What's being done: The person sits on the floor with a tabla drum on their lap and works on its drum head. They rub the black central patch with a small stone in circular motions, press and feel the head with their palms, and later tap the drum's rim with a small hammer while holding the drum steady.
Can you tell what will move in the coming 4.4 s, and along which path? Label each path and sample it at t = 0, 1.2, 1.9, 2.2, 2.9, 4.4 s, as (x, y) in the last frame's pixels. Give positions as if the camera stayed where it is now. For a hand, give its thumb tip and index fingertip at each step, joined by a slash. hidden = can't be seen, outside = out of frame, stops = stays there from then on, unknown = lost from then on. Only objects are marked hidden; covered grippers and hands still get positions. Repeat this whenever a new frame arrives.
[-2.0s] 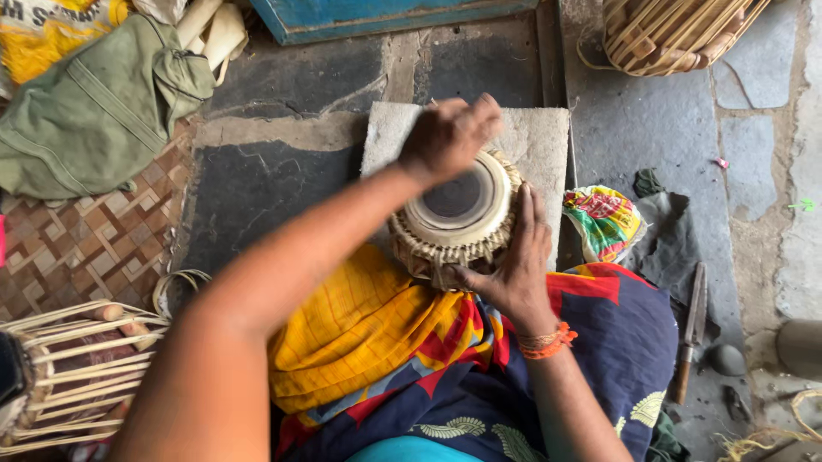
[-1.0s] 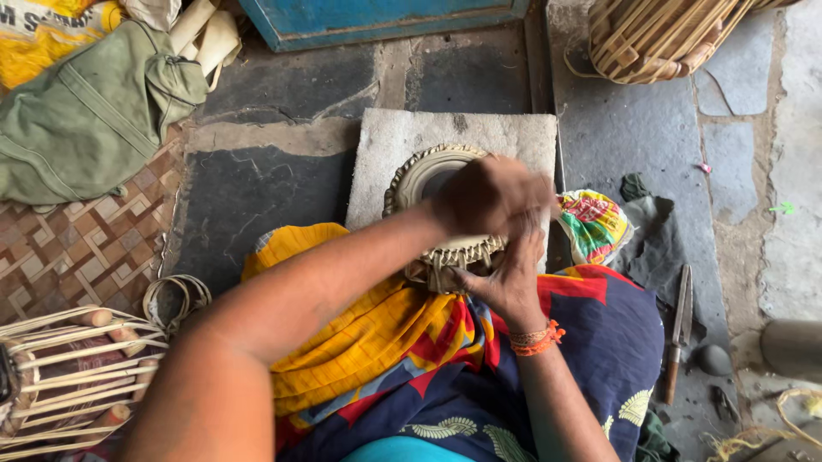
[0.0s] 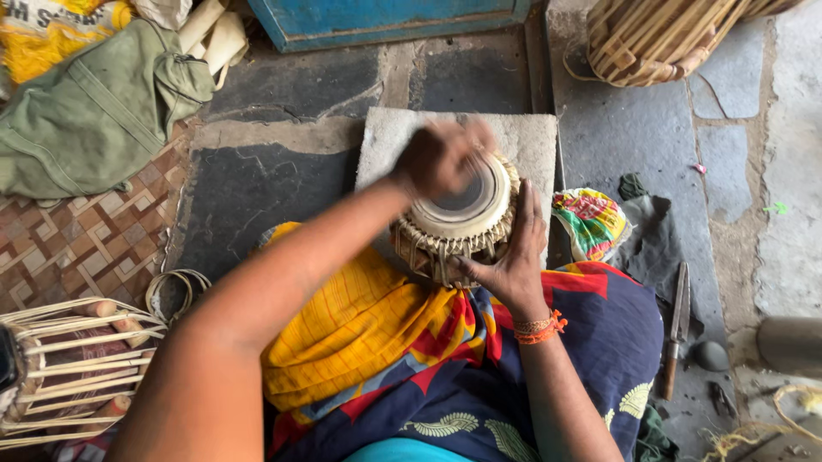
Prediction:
small tabla drum with black central patch: (456, 209) (450, 204) (453, 208) (454, 207) (457, 209) (471, 218)
left hand: (493, 166)/(493, 157) (514, 159)/(524, 163) (538, 145)/(526, 149) (534, 141)/(525, 135) (503, 160)/(511, 160) (533, 184)/(535, 177)
right hand: (452, 263)/(530, 186) (449, 261)/(528, 185) (450, 262)/(522, 187) (451, 263)/(525, 188) (456, 267)/(529, 189) (485, 285)/(543, 205)

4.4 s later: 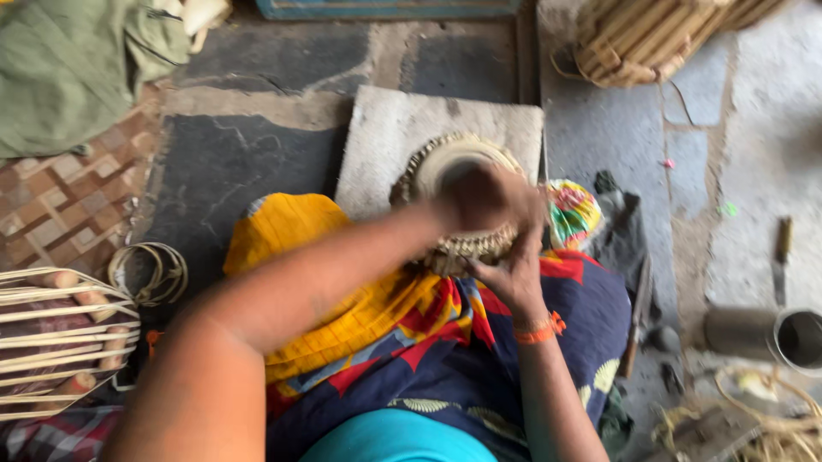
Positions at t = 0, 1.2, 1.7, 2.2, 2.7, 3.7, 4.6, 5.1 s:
left hand: (521, 172)/(523, 166) (505, 177)/(510, 170) (512, 161)/(509, 151) (517, 158)/(513, 145) (529, 170)/(530, 154) (531, 168)/(536, 148) (533, 166)/(543, 142) (528, 159)/(538, 132)
right hand: (471, 267)/(528, 193) (464, 262)/(537, 192) (458, 261)/(530, 189) (457, 257)/(531, 190) (472, 262)/(534, 192) (460, 261)/(532, 194) (455, 256)/(528, 184) (457, 252)/(533, 188)

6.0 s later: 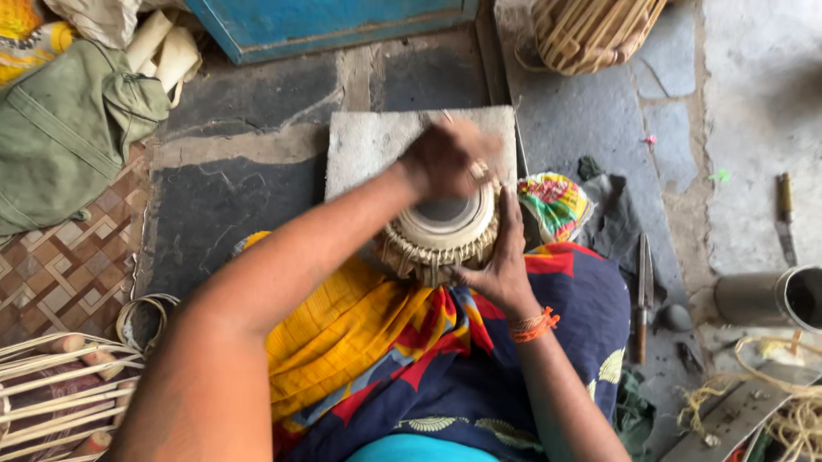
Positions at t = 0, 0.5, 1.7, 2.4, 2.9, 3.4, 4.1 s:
left hand: (488, 184)/(503, 157) (488, 177)/(496, 148) (490, 179)/(481, 154) (484, 202)/(497, 175) (482, 189)/(490, 163) (478, 189)/(485, 165) (463, 197)/(469, 175)

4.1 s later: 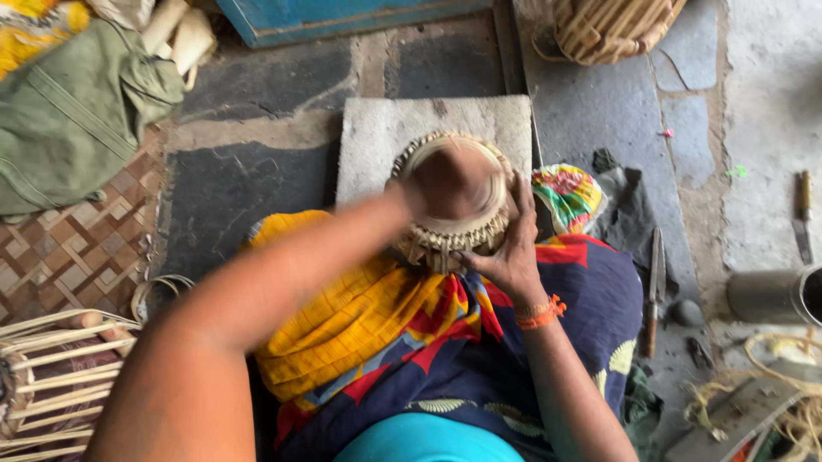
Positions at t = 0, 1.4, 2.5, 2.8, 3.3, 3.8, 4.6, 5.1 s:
small tabla drum with black central patch: (451, 199) (456, 200) (456, 195) (450, 189) (457, 194) (456, 199) (454, 200) (480, 207)
smooth black rubbing stone: hidden hidden hidden hidden hidden (527, 348) (554, 203) hidden
left hand: (477, 186)/(483, 164) (486, 179)/(488, 161) (511, 188)/(511, 173) (525, 187)/(525, 172) (537, 239)/(535, 224) (524, 266)/(500, 210) (458, 253)/(440, 175) (481, 132)/(495, 131)
right hand: (460, 258)/(527, 180) (460, 259)/(527, 181) (464, 268)/(524, 193) (464, 258)/(527, 174) (478, 259)/(512, 184) (545, 325)/(519, 320) (535, 197)/(537, 191) (480, 174)/(486, 163)

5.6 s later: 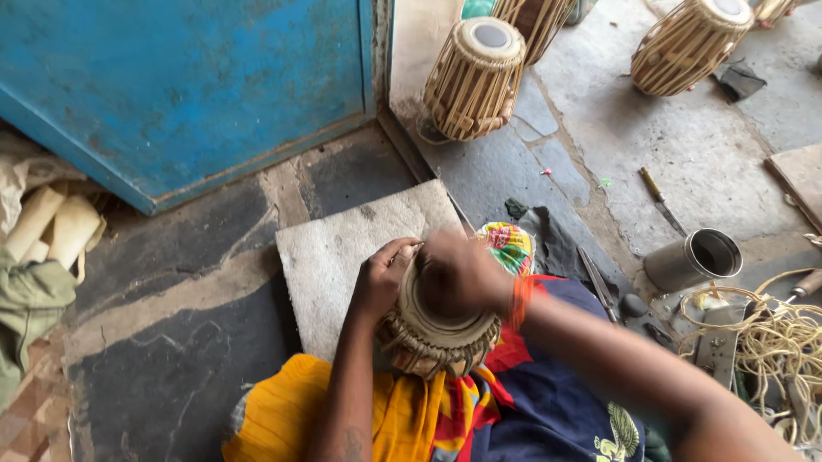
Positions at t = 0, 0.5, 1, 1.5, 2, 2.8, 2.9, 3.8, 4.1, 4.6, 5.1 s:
small tabla drum with black central patch: (439, 308) (443, 307) (444, 309) (442, 316) (446, 325) stops
left hand: (408, 247)/(420, 242) (409, 253)/(420, 247) (406, 255)/(418, 250) (406, 253)/(415, 247) (421, 260)/(432, 257) stops
right hand: (421, 298)/(424, 280) (423, 359)/(424, 333) (424, 355)/(428, 327) (433, 320)/(428, 297) (426, 312)/(430, 293) (432, 355)/(439, 330) (432, 325)/(444, 302) (431, 370)/(430, 340) (430, 381)/(439, 347) (440, 341)/(432, 314) (447, 312)/(444, 289)

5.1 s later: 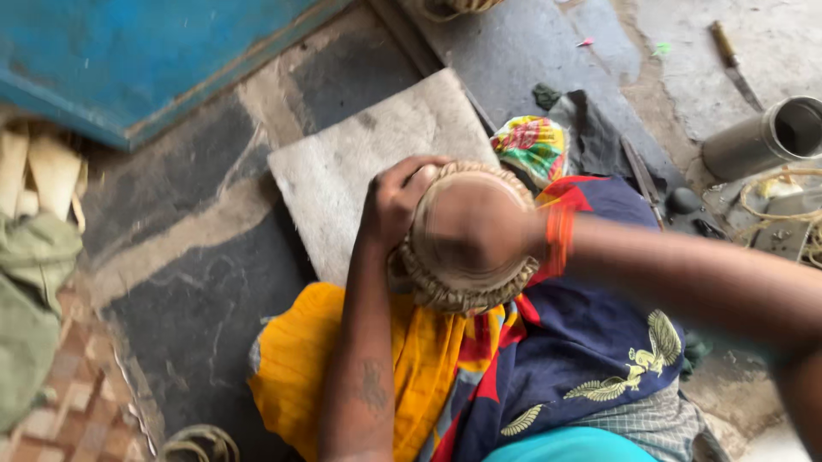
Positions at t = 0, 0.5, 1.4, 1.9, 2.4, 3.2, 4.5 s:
left hand: (426, 170)/(443, 166) (419, 168)/(438, 166) (411, 166)/(433, 169) (416, 161)/(435, 164) stops
right hand: (466, 222)/(462, 197) (447, 304)/(435, 275) (436, 302)/(430, 273) (438, 269)/(444, 239) (445, 247)/(458, 220) (446, 255)/(446, 229) (442, 254)/(436, 224)

